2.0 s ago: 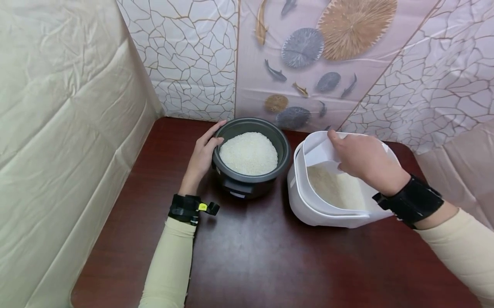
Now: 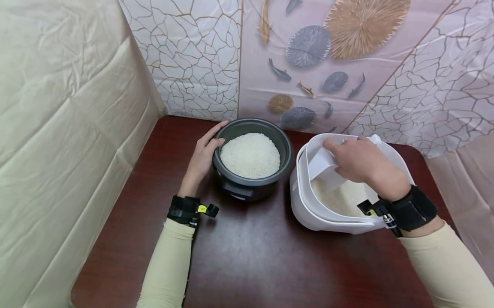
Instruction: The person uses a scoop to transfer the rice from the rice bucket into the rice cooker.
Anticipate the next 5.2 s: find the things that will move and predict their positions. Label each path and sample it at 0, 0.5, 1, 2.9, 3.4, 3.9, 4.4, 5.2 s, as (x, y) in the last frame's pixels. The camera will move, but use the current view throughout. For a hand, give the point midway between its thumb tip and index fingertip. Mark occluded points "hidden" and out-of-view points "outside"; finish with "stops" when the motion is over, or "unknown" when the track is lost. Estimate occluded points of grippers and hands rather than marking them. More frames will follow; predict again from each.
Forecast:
white plastic rice scoop: (326, 168) (327, 173) (328, 175) (338, 185) (341, 185) (343, 183) (346, 179) (351, 172)
right hand: (337, 161) (334, 165) (335, 168) (339, 176) (340, 177) (345, 171) (348, 167) (354, 159)

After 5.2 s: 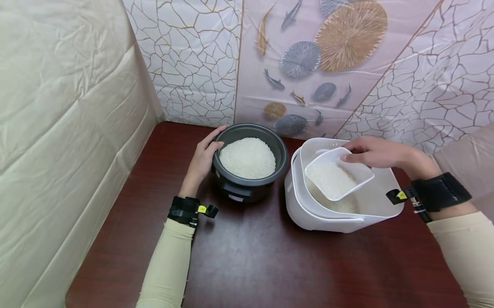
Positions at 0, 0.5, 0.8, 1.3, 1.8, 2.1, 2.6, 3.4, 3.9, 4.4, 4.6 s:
white plastic rice scoop: (340, 173) (339, 167) (333, 157) (310, 144) (292, 136) (286, 135) (277, 136) (269, 141) (271, 143) stops
right hand: (343, 160) (342, 155) (341, 146) (324, 133) (312, 126) (306, 123) (297, 123) (290, 125) (291, 126) stops

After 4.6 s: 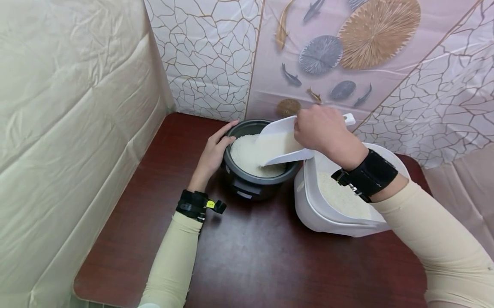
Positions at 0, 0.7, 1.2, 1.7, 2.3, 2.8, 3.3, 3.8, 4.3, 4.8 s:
white plastic rice scoop: (288, 141) (291, 136) (289, 131) (285, 131) (295, 129) (305, 128) (328, 130) (353, 142) (361, 157) (360, 165)
right hand: (308, 128) (315, 127) (311, 110) (308, 107) (318, 111) (329, 116) (350, 119) (374, 132) (383, 145) (380, 151)

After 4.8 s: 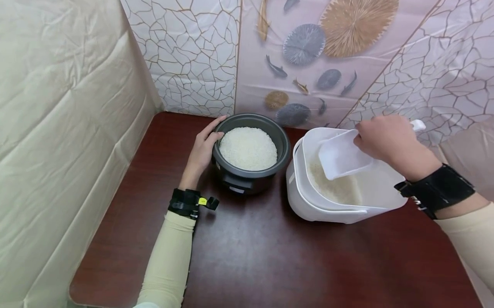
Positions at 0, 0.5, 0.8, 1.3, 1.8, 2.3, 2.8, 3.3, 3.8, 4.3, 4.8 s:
white plastic rice scoop: (347, 154) (340, 155) (342, 159) (346, 161) (343, 164) (340, 165) (340, 168) (341, 171) (342, 173) (340, 175) (338, 169)
right hand: (366, 139) (355, 144) (359, 144) (364, 152) (358, 156) (357, 159) (356, 161) (355, 163) (357, 164) (355, 164) (357, 160)

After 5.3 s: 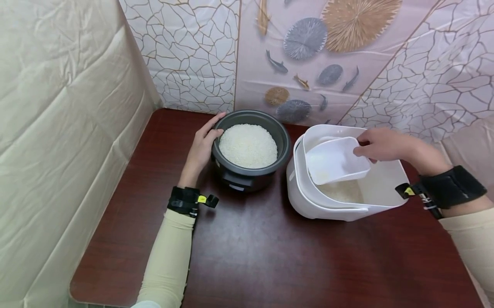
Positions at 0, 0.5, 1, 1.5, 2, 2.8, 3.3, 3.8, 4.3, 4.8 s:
white plastic rice scoop: (340, 159) (350, 151) (353, 140) (342, 129) (315, 123) (282, 123) (279, 123) (277, 124) (276, 121) (276, 116)
right hand: (362, 154) (374, 146) (378, 136) (366, 128) (344, 119) (312, 111) (307, 112) (306, 114) (306, 108) (308, 102)

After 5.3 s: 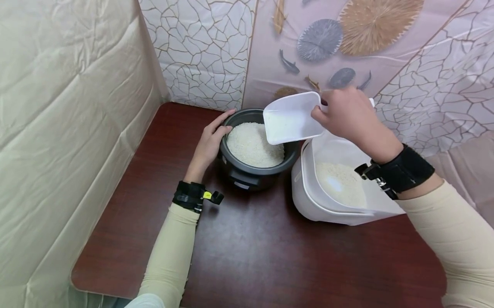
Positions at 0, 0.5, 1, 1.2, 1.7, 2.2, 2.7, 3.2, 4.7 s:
white plastic rice scoop: (296, 117) (307, 117) (335, 123) (346, 130) (359, 145) (359, 150) (349, 158) (339, 161) (327, 161)
right hand: (332, 110) (343, 113) (365, 121) (373, 128) (384, 143) (383, 148) (374, 150) (358, 153) (334, 148)

